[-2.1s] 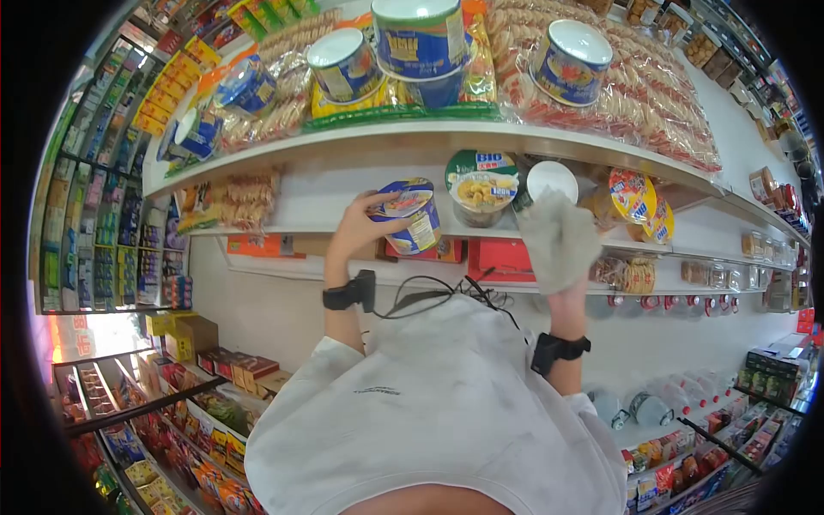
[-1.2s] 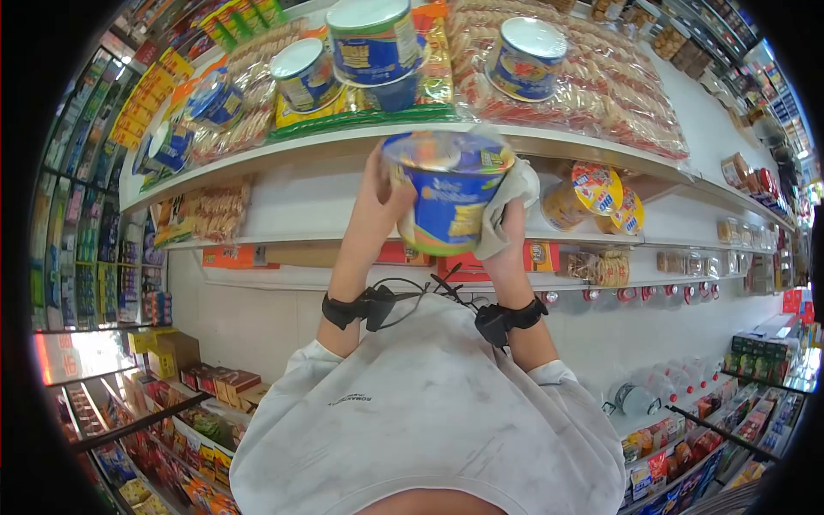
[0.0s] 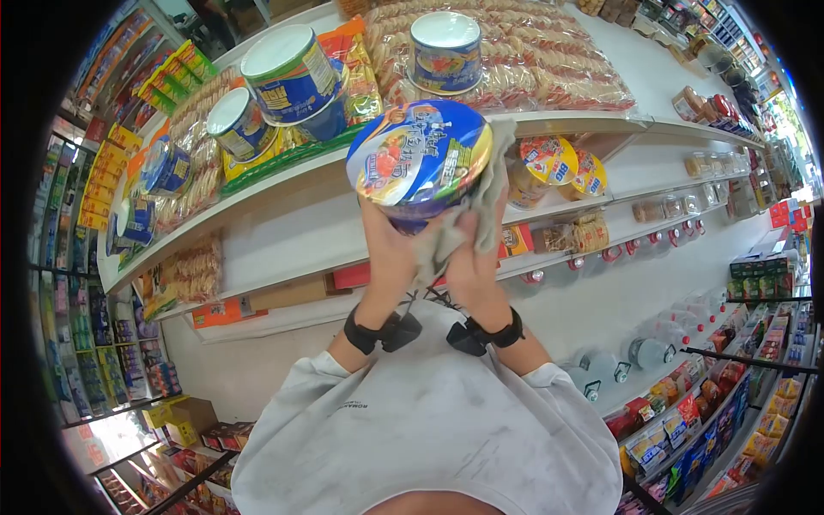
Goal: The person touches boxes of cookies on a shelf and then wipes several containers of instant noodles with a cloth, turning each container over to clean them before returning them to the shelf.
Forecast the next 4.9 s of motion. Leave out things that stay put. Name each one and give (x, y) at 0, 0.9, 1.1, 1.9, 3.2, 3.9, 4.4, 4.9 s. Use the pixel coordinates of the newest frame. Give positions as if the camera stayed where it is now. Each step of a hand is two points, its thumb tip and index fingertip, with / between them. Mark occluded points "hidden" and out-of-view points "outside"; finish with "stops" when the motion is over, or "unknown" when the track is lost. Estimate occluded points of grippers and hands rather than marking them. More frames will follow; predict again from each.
blue instant noodle cup: (420, 165) (431, 143) (442, 144) (470, 200) (405, 204) (560, 132) (514, 8) outside
gray cleaning cloth: (471, 212) (466, 243) (536, 204) (534, 234) (469, 246) (605, 237) (631, 244) (622, 239)
left hand: (453, 211)/(387, 164) (367, 142)/(428, 130) (374, 137)/(457, 132) (441, 223)/(415, 151) (375, 242)/(371, 185) (571, 190)/(534, 120) (559, 42)/(487, 6) (521, 16)/outside
right hand: (460, 218)/(482, 169) (473, 250)/(451, 216) (593, 200)/(566, 165) (546, 224)/(521, 177) (429, 254)/(438, 228) (628, 251)/(626, 230) (650, 253)/(642, 238) (646, 240)/(633, 228)

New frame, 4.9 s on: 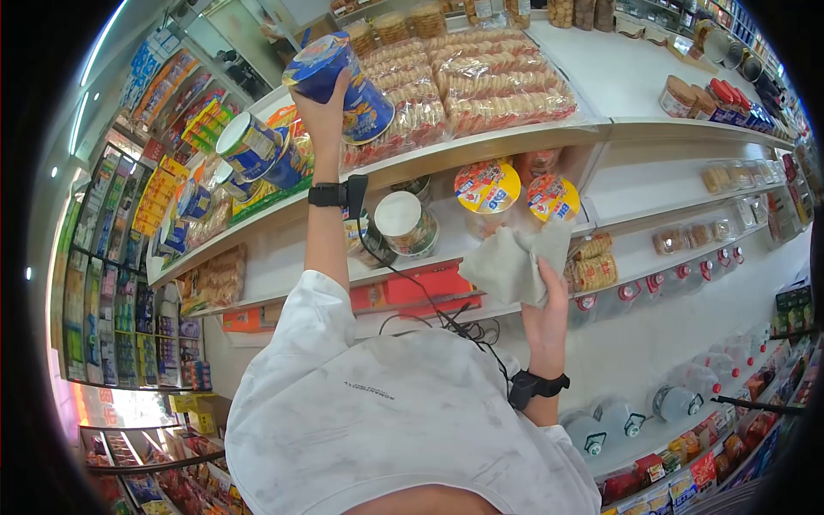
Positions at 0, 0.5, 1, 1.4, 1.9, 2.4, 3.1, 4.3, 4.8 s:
gray cleaning cloth: (515, 263) (492, 260) (470, 260) (437, 259) (385, 251) (352, 215) (247, 261) (422, 286) (514, 359)
green instant noodle cup: (355, 234) (355, 234) (355, 234) (367, 233) (356, 243) (360, 250) (317, 252) (392, 294) (455, 347)
left hand: (349, 71)/(306, 70) (342, 73)/(309, 72) (333, 180)/(334, 166) (352, 247)/(332, 215) (316, 261)/(307, 237) (281, 275)/(262, 234) (271, 279)/(240, 231) (322, 279)/(340, 260) (390, 387)/(410, 321)
right hand: (546, 262)/(540, 249) (522, 259)/(518, 248) (496, 264)/(497, 249) (452, 264)/(463, 251) (390, 245)/(407, 236) (347, 234)/(350, 230) (239, 272)/(251, 248) (395, 309)/(411, 291) (477, 397)/(468, 363)

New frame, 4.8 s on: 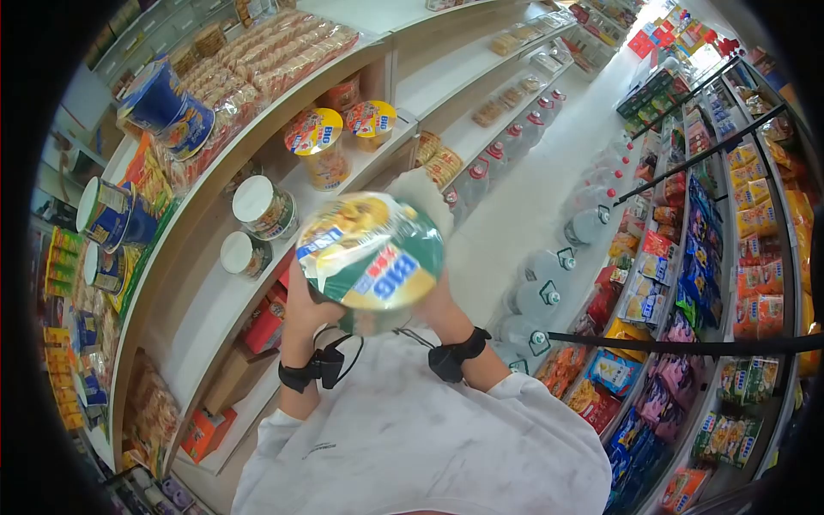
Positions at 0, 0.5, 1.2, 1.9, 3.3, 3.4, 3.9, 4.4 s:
gray cleaning cloth: (422, 196) (520, 210) hidden hidden (455, 93) (448, 91) (363, 106) (342, 123)
green instant noodle cup: (371, 257) (473, 252) (511, 209) (353, 91) (259, 45) stops
left hand: (345, 299)/(319, 236) (510, 329)/(436, 197) (516, 271)/(459, 137) (345, 118)/(289, 60) (256, 93)/(255, 93) (249, 136)/(252, 139) (257, 241)/(213, 262) (249, 242)/(209, 261)
right hand: (420, 247)/(390, 235) (519, 263)/(502, 239) (548, 237)/(531, 214) (402, 113)/(379, 109) (481, 80)/(458, 78) (474, 77)/(449, 76) (384, 85)/(371, 87) (361, 95)/(347, 100)

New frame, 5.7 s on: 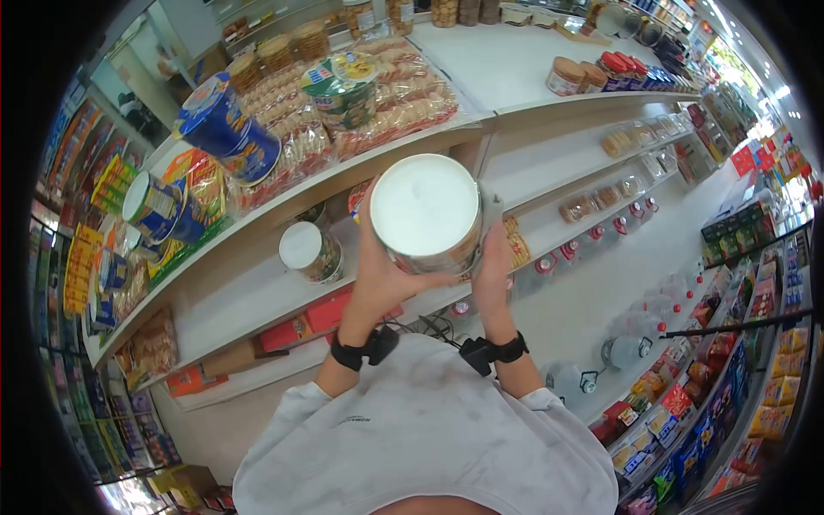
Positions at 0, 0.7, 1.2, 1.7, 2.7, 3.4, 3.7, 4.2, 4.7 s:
gray cleaning cloth: (487, 219) (502, 247) (460, 208) (463, 235) (538, 265) (500, 262) (483, 261) (504, 254) (523, 249)
green instant noodle cup: (426, 216) (450, 238) (423, 221) (428, 229) (469, 213) (450, 222) (418, 197) (459, 245) (449, 235)
left hand: (447, 273)/(383, 179) (456, 304)/(430, 185) (431, 281)/(417, 187) (443, 278)/(408, 185) (448, 286)/(401, 158) (455, 280)/(387, 185) (437, 246)/(354, 186) (425, 300)/(401, 203) (407, 225)/(401, 165)
right hand: (489, 226)/(480, 196) (503, 264)/(521, 212) (429, 276)/(429, 223) (474, 227)/(483, 192) (503, 238)/(506, 218) (501, 235)/(485, 217) (523, 248)/(492, 218) (536, 256)/(497, 229) (529, 271)/(523, 230)

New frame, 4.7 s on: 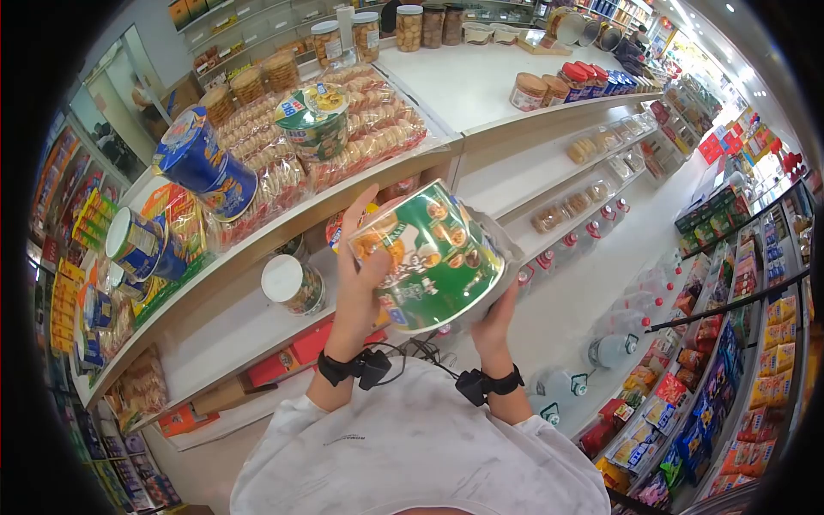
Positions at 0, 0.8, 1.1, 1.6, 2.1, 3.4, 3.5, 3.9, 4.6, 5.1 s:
gray cleaning cloth: (500, 264) (486, 250) (477, 264) (461, 290) (461, 258) (439, 296) (441, 299) (459, 303) (497, 289) (500, 299)
green instant noodle cup: (427, 257) (427, 278) (429, 263) (391, 232) (411, 258) (405, 245) (413, 250) (425, 238) (300, 67) (303, 78)
left hand: (390, 252)/(378, 195) (388, 302)/(376, 214) (414, 310)/(365, 204) (413, 268)/(348, 203) (416, 284)/(370, 215) (390, 304)/(335, 209) (394, 301)/(358, 210) (424, 296)/(380, 214) (346, 80)/(279, 70) (340, 82)/(282, 63)
right hand: (507, 284)/(498, 246) (513, 243)/(450, 239) (484, 258)/(444, 245) (500, 253)/(459, 243) (459, 261)/(451, 237) (443, 243)/(419, 232) (445, 241)/(417, 235) (485, 251)/(454, 229) (530, 272)/(492, 253) (529, 285)/(504, 263)

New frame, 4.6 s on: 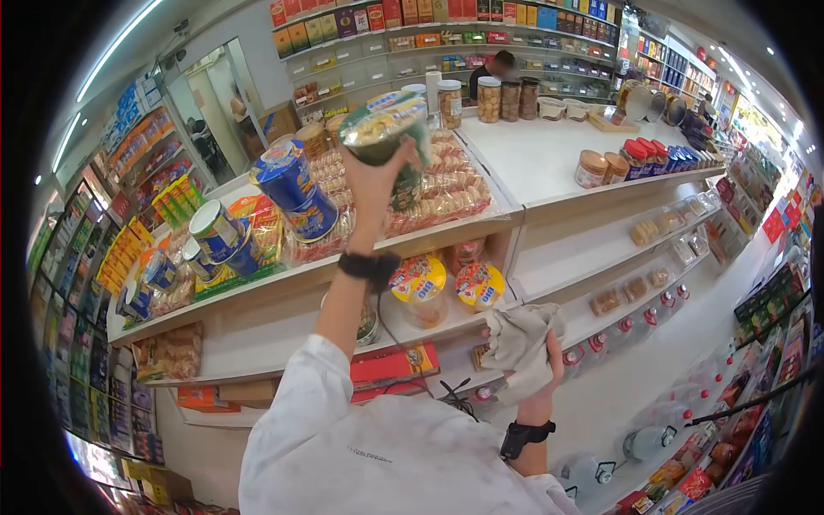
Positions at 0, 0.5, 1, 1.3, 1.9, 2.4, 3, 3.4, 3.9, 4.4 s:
gray cleaning cloth: (523, 345) (524, 355) (519, 345) (503, 340) (424, 329) (392, 334) (466, 349) (491, 364) (484, 364) (517, 363)
green instant noodle cup: (384, 127) (387, 136) (392, 155) stops
green instant noodle cup: (366, 319) (366, 319) (366, 319) (366, 319) (352, 314) (395, 334) (452, 329) (464, 337) (470, 316) (491, 346)
left hand: (416, 145)/(365, 127) (415, 145)/(370, 120) (390, 192)/(358, 169) (344, 294)/(339, 289) (347, 318)/(314, 293) (347, 321)/(325, 276) (423, 326)/(397, 270) (447, 352)/(438, 271) (447, 319)/(435, 263) (458, 374)/(455, 283)
right hand: (554, 333)/(524, 312) (552, 346)/(534, 324) (544, 338)/(526, 319) (527, 330)/(507, 314) (447, 311)/(436, 307) (394, 322)/(401, 304) (481, 299)/(458, 287) (507, 301)/(474, 293) (513, 316)/(486, 298) (542, 311)/(504, 289)

